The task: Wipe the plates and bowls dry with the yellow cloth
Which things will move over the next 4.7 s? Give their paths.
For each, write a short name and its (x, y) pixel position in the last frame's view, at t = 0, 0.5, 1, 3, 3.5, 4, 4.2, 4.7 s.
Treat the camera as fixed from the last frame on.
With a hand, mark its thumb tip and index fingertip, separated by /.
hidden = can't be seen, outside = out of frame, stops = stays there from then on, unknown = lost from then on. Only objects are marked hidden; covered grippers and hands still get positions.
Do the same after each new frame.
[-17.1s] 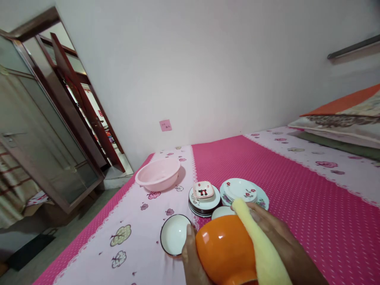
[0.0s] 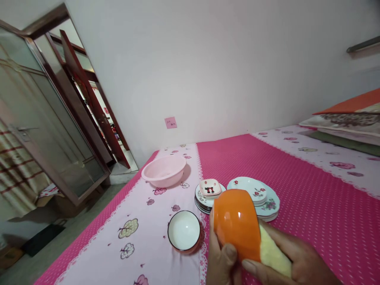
orange bowl with white interior: (237, 224) (228, 216) (224, 216) hidden (222, 213) (233, 212) (235, 214) (237, 217)
yellow cloth: hidden (255, 253) (232, 245) hidden hidden outside outside (376, 211)
left hand: (228, 245)/(223, 207) (217, 228)/(227, 210) (206, 220)/(218, 216) unknown

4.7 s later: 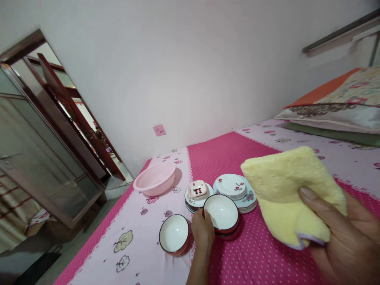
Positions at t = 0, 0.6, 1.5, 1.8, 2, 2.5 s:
yellow cloth: (291, 192) (280, 193) (228, 217) (211, 225) (209, 226) (235, 237)
left hand: (204, 210)/(210, 215) (205, 212)/(207, 205) (208, 211)/(211, 204) (196, 216)/(196, 203) (191, 215)/(194, 204) (202, 235)/(205, 231)
right hand: (299, 184)/(295, 177) (283, 183)/(284, 180) unknown

